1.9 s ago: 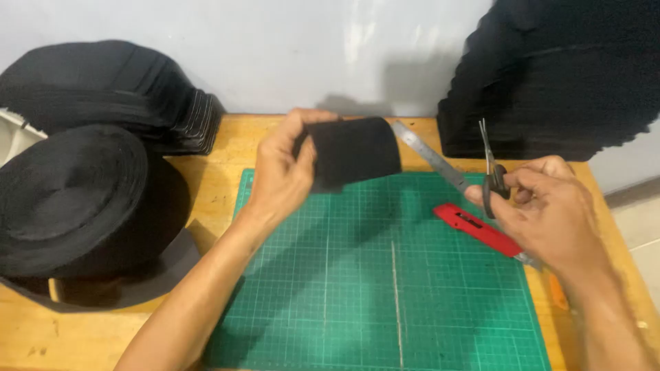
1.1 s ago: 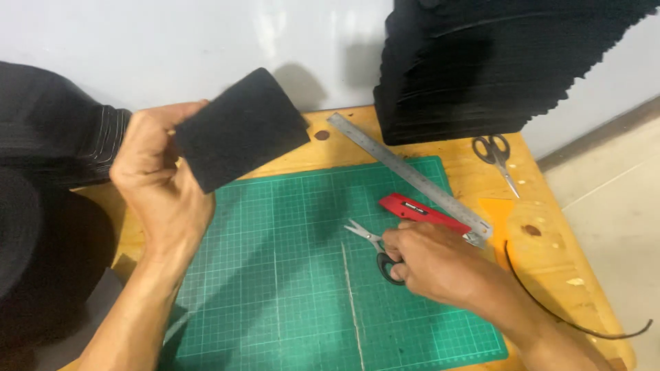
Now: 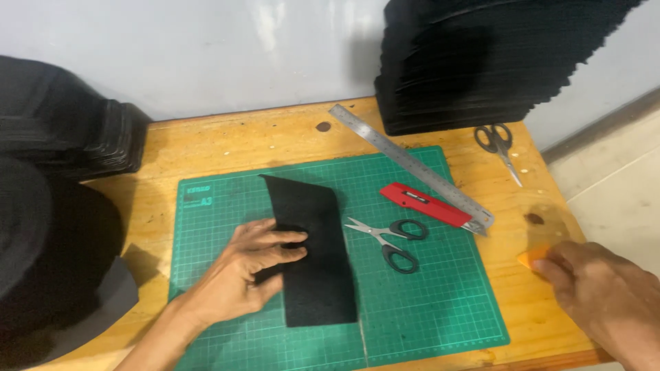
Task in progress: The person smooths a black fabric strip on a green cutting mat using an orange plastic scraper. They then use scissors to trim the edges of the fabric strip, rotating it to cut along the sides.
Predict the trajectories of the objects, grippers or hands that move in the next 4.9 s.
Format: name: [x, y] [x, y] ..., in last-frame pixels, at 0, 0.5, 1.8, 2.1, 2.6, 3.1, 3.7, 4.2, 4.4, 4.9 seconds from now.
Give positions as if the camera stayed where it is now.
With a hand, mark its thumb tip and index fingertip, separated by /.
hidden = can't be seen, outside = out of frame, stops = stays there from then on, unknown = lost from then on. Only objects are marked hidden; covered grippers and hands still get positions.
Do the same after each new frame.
orange plastic scraper: [536, 259] [544, 263] [341, 242] [340, 249] [315, 157] [328, 236] [321, 243] [277, 167] [301, 230] [272, 172]
left hand: [284, 276]/[305, 255] [303, 297]/[292, 266] [318, 322]/[314, 278] [326, 332]/[318, 296] [332, 325]/[316, 290] [332, 330]/[319, 296] [325, 329]/[309, 293] stops
right hand: [537, 260]/[556, 272] [561, 283]/[545, 248] [354, 262]/[347, 229] [354, 264]/[355, 235] [331, 171]/[337, 171] [341, 257]/[333, 231] [336, 259]/[331, 242] [292, 172]/[295, 174] [311, 236]/[316, 233] [289, 179]/[285, 172]

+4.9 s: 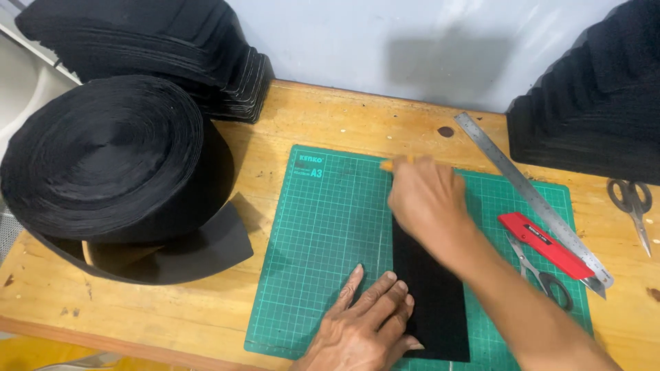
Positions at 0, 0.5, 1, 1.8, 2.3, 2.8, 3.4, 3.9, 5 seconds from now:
black fabric strip: [427, 260] [425, 263] [413, 221] [414, 246] [413, 248] [408, 247] [424, 252] [427, 263] [421, 263]
orange plastic scraper: [390, 165] [486, 262] [500, 291] [441, 282] [430, 260] [416, 231] [404, 269] hidden [423, 267]
left hand: [422, 339]/[411, 304] [410, 244]/[431, 214] [366, 247]/[355, 203] [427, 347]/[418, 309] [433, 364]/[420, 310] [428, 367]/[417, 311] outside/[421, 327] outside/[422, 330] [414, 337]/[424, 333]
right hand: [408, 178]/[399, 168] [492, 279]/[488, 261] [499, 307]/[504, 286] [443, 304]/[440, 278] [441, 272]/[440, 271] [423, 239]/[422, 233] [413, 299]/[407, 277] [425, 178]/[420, 173] [433, 289]/[426, 262]

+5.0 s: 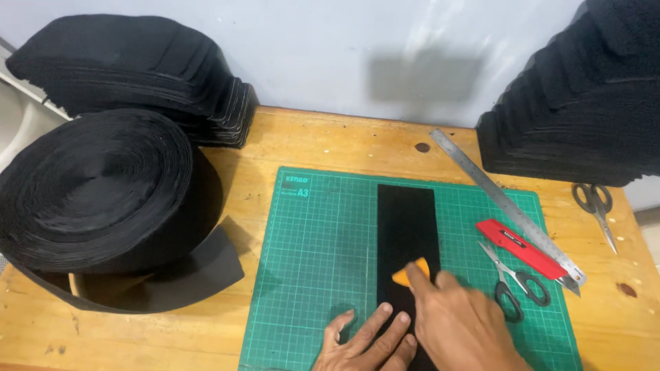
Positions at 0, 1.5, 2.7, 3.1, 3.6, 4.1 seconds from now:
black fabric strip: [408, 270] [411, 271] [414, 274] [380, 260] [376, 225] [377, 225]
black-handled scissors: [507, 275] [507, 275] [507, 275] [510, 274] [507, 273] [492, 272]
orange plastic scraper: [410, 274] [427, 229] [604, 274] [614, 303] stops
left hand: [406, 343]/[415, 338] [407, 347]/[418, 339] [457, 250]/[402, 220] [407, 226]/[397, 193] [385, 166]/[400, 157] [415, 188]/[408, 182]
right hand: [422, 294]/[413, 269] [437, 236]/[434, 229] [572, 292]/[582, 289] [503, 308]/[512, 289] [504, 299]/[523, 282] [492, 297]/[513, 273]

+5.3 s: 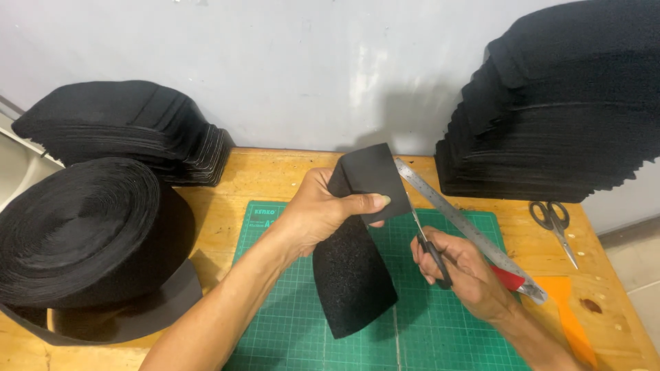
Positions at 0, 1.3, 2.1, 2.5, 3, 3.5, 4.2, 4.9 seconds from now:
black fabric strip: [349, 239] [357, 247] [362, 255] [369, 259] [348, 239] [346, 241] [355, 248] [358, 252]
black-handled scissors: [425, 242] [430, 243] [434, 238] [458, 225] [450, 230] [426, 251] stops
left hand: [386, 202]/[379, 200] [393, 210]/[388, 208] [404, 221]/[399, 220] [414, 231]/[408, 230] [388, 207]/[373, 197] [389, 210]/[370, 205] [395, 216]/[387, 210] [399, 216]/[394, 216]
right hand: [422, 260]/[419, 269] [424, 257]/[427, 274] [430, 256]/[425, 269] [436, 240]/[440, 233] [446, 246]/[434, 255] [419, 267]/[420, 273] [422, 269]/[427, 279] [422, 261]/[425, 275]

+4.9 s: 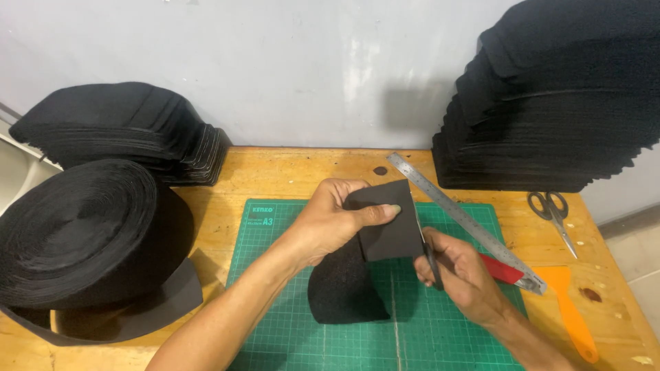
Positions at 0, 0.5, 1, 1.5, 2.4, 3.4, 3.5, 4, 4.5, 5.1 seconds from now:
black fabric strip: [356, 247] [355, 249] [356, 255] [368, 263] [409, 238] [346, 167] [346, 167] [354, 172] [362, 179] [370, 185]
black-handled scissors: [427, 245] [426, 245] [427, 234] [459, 218] [485, 208] [416, 252] [417, 251] [418, 249] [420, 248] [424, 246]
left hand: [396, 210]/[391, 211] [397, 213]/[390, 212] [401, 219]/[392, 219] [404, 245]/[394, 237] [417, 267]/[420, 246] [375, 188]/[364, 162] [377, 189]/[363, 168] [382, 194]/[374, 171] [387, 202]/[380, 178] [395, 212]/[384, 187]
right hand: [420, 255]/[423, 269] [419, 264]/[419, 264] [422, 250]/[426, 268] [438, 243]/[449, 218] [455, 223]/[472, 211] [411, 277]/[406, 279] [418, 279]/[412, 282] [411, 267]/[418, 286] [413, 269]/[414, 279] [420, 259]/[416, 279]

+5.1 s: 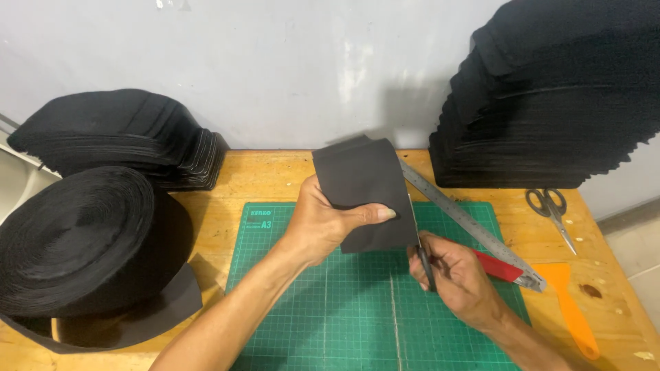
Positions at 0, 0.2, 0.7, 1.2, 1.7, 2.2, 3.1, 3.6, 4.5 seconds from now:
black fabric strip: [365, 185] [367, 187] [373, 193] [380, 197] [365, 181] [373, 186] [386, 196] [377, 216] [374, 210]
black-handled scissors: [421, 245] [423, 243] [424, 242] [443, 230] [432, 233] [428, 240] [441, 225] [418, 245] [421, 242]
left hand: [390, 212]/[379, 187] [392, 213]/[380, 187] [397, 224]/[387, 190] [401, 220]/[391, 191] [381, 201]/[366, 178] [391, 209]/[376, 183] [402, 222]/[387, 192] [385, 204]/[371, 179] [384, 202]/[371, 187]
right hand: [417, 259]/[414, 278] [418, 259]/[416, 275] [419, 257]/[417, 277] [424, 251]/[427, 249] [431, 257]/[421, 257] [426, 251]/[409, 260] [436, 240]/[422, 249] [405, 273]/[408, 262] [416, 255]/[410, 268]

